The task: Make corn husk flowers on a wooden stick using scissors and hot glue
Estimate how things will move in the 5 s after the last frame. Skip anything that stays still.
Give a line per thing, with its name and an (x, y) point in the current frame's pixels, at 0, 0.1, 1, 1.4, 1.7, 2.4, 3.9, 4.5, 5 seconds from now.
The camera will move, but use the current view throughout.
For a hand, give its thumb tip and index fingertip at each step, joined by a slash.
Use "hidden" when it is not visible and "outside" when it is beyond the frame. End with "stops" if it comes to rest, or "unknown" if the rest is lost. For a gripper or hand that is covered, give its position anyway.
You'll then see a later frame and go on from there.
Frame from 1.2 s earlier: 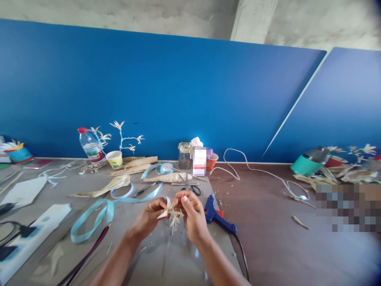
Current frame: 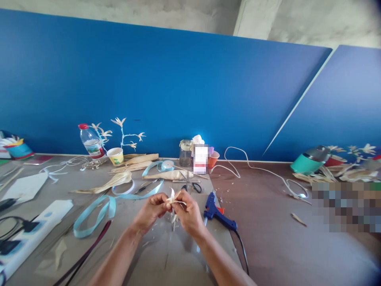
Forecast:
corn husk flower with broad petals: (172, 200) (172, 200) (177, 196) (175, 197) (174, 198) (179, 207) (169, 205) (165, 188) (169, 194)
left hand: (172, 204)/(168, 208) (172, 206)/(167, 208) (177, 203)/(174, 211) (173, 201)/(174, 208) (174, 201)/(174, 204) (179, 208)/(176, 214) (171, 204)/(167, 212) (168, 195)/(170, 195) (170, 196)/(173, 200)
right hand: (172, 201)/(171, 206) (172, 202)/(170, 206) (177, 203)/(178, 207) (177, 201)/(175, 204) (178, 203)/(175, 194) (181, 196)/(184, 204) (171, 206)/(172, 208) (186, 192)/(184, 188) (193, 187)/(190, 186)

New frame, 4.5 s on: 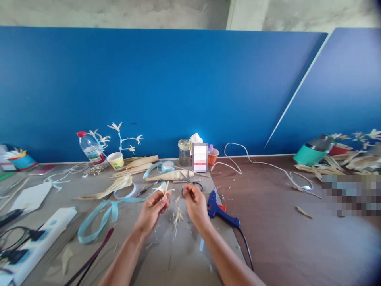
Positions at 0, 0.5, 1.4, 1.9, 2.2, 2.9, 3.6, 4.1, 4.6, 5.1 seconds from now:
corn husk flower with broad petals: (164, 190) (168, 195) (169, 197) (171, 197) (170, 197) (157, 189) (162, 192) (168, 197) (168, 195) (175, 199)
wooden stick: (197, 174) (197, 174) (197, 174) (189, 180) (190, 182) (191, 195) (192, 217) (178, 199) (179, 195) hidden
left hand: (167, 197)/(170, 196) (169, 198)/(173, 201) (170, 200)/(170, 209) (170, 201)/(170, 210) (170, 201)/(168, 210) (158, 195)/(158, 202) (161, 197)/(162, 204) (164, 200)/(170, 200) (167, 198)/(171, 205) (172, 202)/(173, 211)
right hand: (185, 192)/(183, 188) (193, 187)/(189, 186) (203, 169)/(200, 170) (196, 173)/(194, 173) (198, 174)/(196, 173) (192, 199)/(188, 200) (172, 195)/(168, 194) (173, 198)/(170, 203) (181, 195)/(183, 209) (183, 197)/(174, 197)

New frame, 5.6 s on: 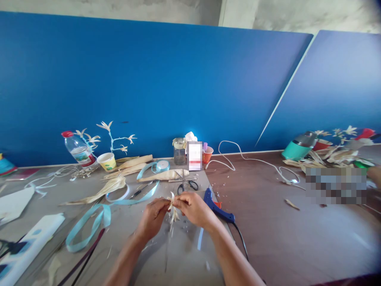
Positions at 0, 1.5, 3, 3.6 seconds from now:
corn husk flower with broad petals: (173, 203) (174, 211) stops
right hand: (173, 201)/(176, 213) (178, 203)/(179, 210) (174, 202)/(179, 209) (176, 208)/(185, 210)

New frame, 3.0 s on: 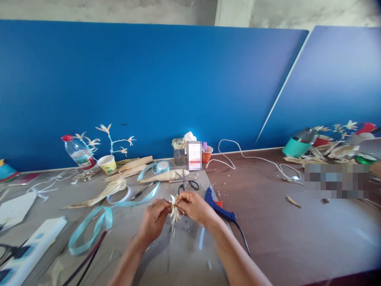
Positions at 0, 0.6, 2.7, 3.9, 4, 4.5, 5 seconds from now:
corn husk flower with broad petals: (174, 207) (174, 209) (160, 192) (159, 194) (159, 193) (160, 195) (162, 197)
wooden stick: hidden hidden (190, 223) (193, 235) stops
left hand: (169, 206)/(170, 214) (170, 210)/(172, 216) (164, 197)/(166, 202) (164, 199)/(162, 204) stops
right hand: (174, 203)/(179, 209) (177, 209)/(185, 210) (181, 192)/(184, 197) (183, 193)/(183, 182) (183, 193)/(183, 182) (175, 200)/(169, 196) (173, 202)/(166, 201)

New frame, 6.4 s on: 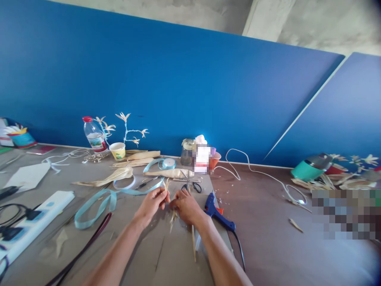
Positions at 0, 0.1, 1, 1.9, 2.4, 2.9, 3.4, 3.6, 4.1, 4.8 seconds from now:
corn husk flower with broad petals: (166, 186) (165, 185) (167, 187) (168, 189) (169, 188) (169, 189) (171, 189) (171, 190) (164, 183) (155, 176)
small corn husk petal cluster: (173, 218) (171, 218) (175, 186) (174, 187) (175, 187) (176, 188) (175, 188) (175, 189) (167, 183) (156, 176)
thin metal wire: (160, 254) (160, 254) (160, 254) (160, 254) (160, 254) (160, 254) (160, 254) (160, 254) (160, 254) (163, 221)
left hand: (169, 191)/(168, 198) (168, 190)/(168, 198) (170, 194)/(170, 195) (171, 194)/(171, 197) (173, 196)/(171, 196) (174, 196)/(172, 199) (175, 198)/(175, 200) (175, 198)/(175, 200) (169, 194)/(166, 197) (160, 186)/(159, 189)
right hand: (176, 207)/(168, 207) (175, 208)/(169, 209) (174, 194)/(174, 198) (173, 196)/(174, 200) (173, 196)/(174, 198) (175, 195)/(176, 197) (174, 197)/(175, 196) (173, 196)/(174, 195) (180, 190)/(177, 187) (167, 214)/(167, 214)

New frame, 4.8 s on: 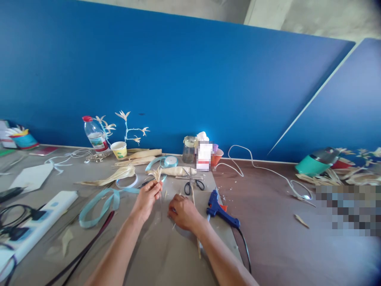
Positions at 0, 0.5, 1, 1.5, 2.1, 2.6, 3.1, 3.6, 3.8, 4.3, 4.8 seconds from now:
corn husk flower with broad petals: (157, 175) (158, 178) (158, 179) (157, 179) (161, 181) (160, 181) (161, 180) (162, 182) (163, 183) (166, 181) (158, 176)
small corn husk petal cluster: (158, 174) (160, 177) (160, 178) (159, 177) (162, 179) (162, 179) (162, 179) (164, 181) (165, 181) (167, 179) (160, 175)
thin metal wire: (167, 218) (173, 223) (182, 230) (175, 228) (173, 234) stops
left hand: (162, 184)/(161, 187) (161, 184)/(162, 187) (159, 186)/(159, 192) (163, 186)/(162, 188) (165, 188)/(166, 191) (166, 189)/(167, 193) (166, 190)/(166, 193) (170, 191)/(170, 196) (169, 191)/(170, 195) (173, 196)/(174, 196) (168, 189)/(166, 194)
right hand: (170, 212)/(171, 211) (181, 204)/(178, 195) (179, 202)/(175, 197) (175, 198)/(169, 198) (168, 206)/(166, 204) (168, 209)/(167, 207) (167, 204)/(169, 207) (169, 205)/(169, 206) (169, 204)/(170, 206) (172, 202)/(173, 203) (172, 202)/(171, 203)

